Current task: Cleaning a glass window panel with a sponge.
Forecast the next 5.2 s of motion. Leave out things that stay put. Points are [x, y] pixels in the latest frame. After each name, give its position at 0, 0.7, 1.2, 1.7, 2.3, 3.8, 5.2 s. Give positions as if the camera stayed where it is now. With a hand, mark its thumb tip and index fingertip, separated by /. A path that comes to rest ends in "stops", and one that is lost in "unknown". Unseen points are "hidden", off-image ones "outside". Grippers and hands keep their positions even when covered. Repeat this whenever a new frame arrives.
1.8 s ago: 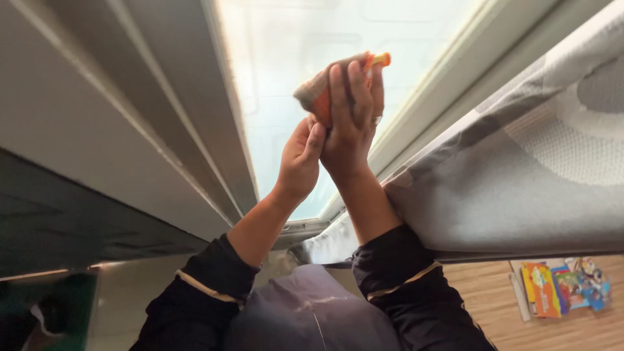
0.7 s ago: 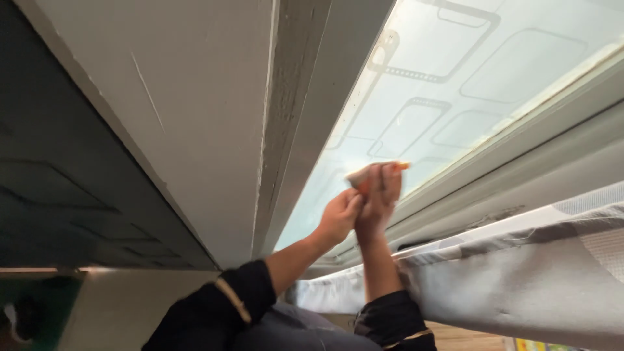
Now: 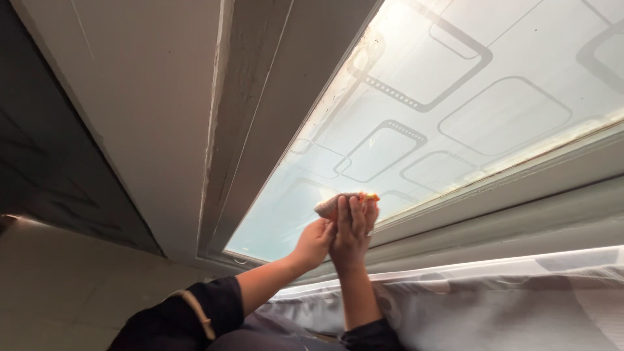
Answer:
orange and gray sponge: [346, 207] [364, 210] [349, 170] [328, 157] [308, 180] [349, 173] [383, 176]
left hand: [335, 222]/[342, 223] [350, 226]/[348, 229] [330, 190]/[336, 195] [319, 180]/[329, 185] [305, 204]/[314, 206] [310, 194]/[313, 180] [287, 213]/[291, 178]
right hand: [334, 217]/[343, 199] [349, 214]/[370, 201] [330, 176]/[351, 160] [316, 166]/[323, 145] [293, 187]/[289, 170] [332, 181]/[347, 165] [358, 180]/[389, 166]

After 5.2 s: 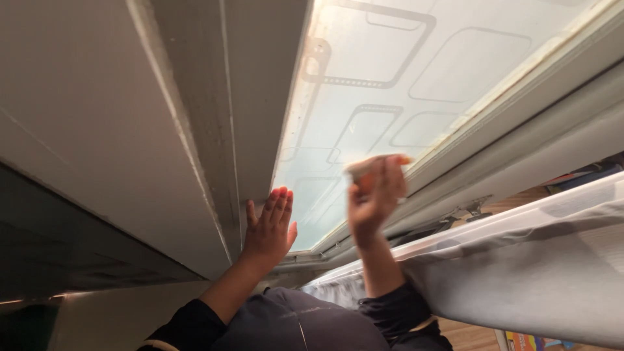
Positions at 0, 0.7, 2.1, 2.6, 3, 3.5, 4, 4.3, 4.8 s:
orange and gray sponge: [375, 172] [338, 191] [344, 207] [345, 196] [384, 182] [366, 166] [349, 185] [310, 183] [310, 176]
right hand: [352, 181]/[378, 159] [328, 197]/[339, 183] [332, 215]/[346, 200] [330, 202]/[343, 187] [357, 188]/[385, 168] [346, 176]/[370, 156] [329, 194]/[349, 175] [293, 191]/[316, 173] [290, 187]/[314, 166]

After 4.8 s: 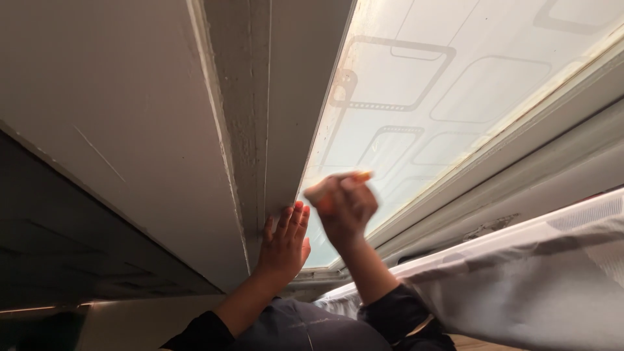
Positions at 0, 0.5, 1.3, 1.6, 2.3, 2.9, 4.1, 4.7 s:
orange and gray sponge: [335, 190] [333, 178] [325, 212] [367, 178] [391, 190] [418, 187] [407, 199] [441, 208]
right hand: [317, 200]/[339, 181] [311, 180]/[325, 167] [312, 212]/[317, 203] [340, 181]/[363, 164] [370, 194]/[397, 178] [393, 191]/[422, 174] [387, 202]/[410, 189] [419, 210]/[442, 197]

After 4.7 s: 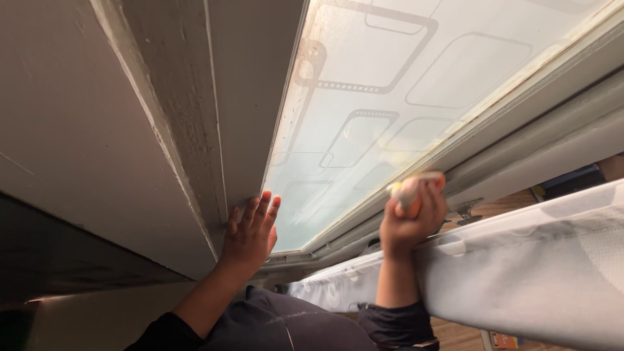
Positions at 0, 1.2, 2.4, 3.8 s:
orange and gray sponge: [414, 192] [414, 189] [309, 170] [287, 191]
left hand: [272, 227]/[277, 199] [272, 223]/[276, 197] [276, 242]/[268, 210] [273, 253]/[269, 224]
right hand: [392, 195]/[416, 180] [400, 192]/[420, 178] [296, 177]/[311, 159] [284, 198]/[281, 190]

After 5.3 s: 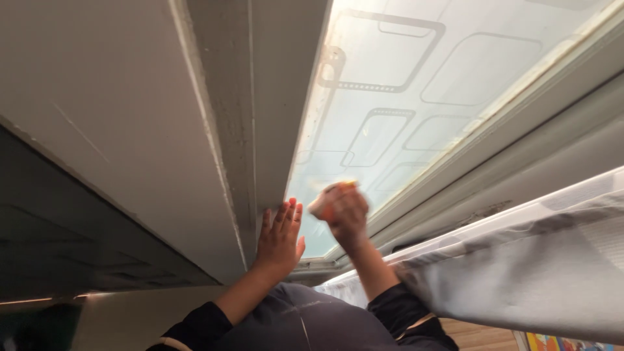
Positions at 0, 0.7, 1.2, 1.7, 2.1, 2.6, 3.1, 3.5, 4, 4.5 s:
orange and gray sponge: [333, 199] [357, 196] [336, 201] [369, 198] [404, 180] [384, 174] [359, 194] [314, 193] [317, 184] [317, 180]
right hand: [326, 205]/[331, 194] [348, 192]/[353, 187] [329, 204]/[338, 195] [351, 199]/[365, 192] [383, 187]/[400, 170] [361, 168]/[379, 162] [345, 192]/[352, 186] [306, 194]/[310, 185] [302, 187]/[315, 173] [304, 181]/[317, 168]

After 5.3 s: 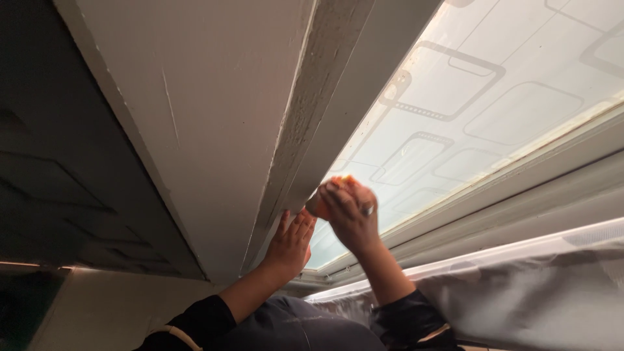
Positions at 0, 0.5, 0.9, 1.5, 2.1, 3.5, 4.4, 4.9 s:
orange and gray sponge: [336, 197] [337, 197] [384, 170] [395, 182] [417, 194] [391, 198] [416, 206] [421, 214]
left hand: [307, 246]/[312, 218] [308, 244]/[312, 217] [307, 241]/[313, 211] [308, 244]/[312, 210] [308, 241]/[310, 209] [377, 205]/[400, 192] [415, 214]/[431, 202] [422, 220]/[438, 208]
right hand: [328, 202]/[323, 189] [336, 207]/[328, 198] [363, 174]/[370, 164] [378, 178]/[391, 171] [398, 195]/[417, 182] [376, 210]/[398, 202] [425, 219]/[426, 209] [413, 223]/[435, 218]

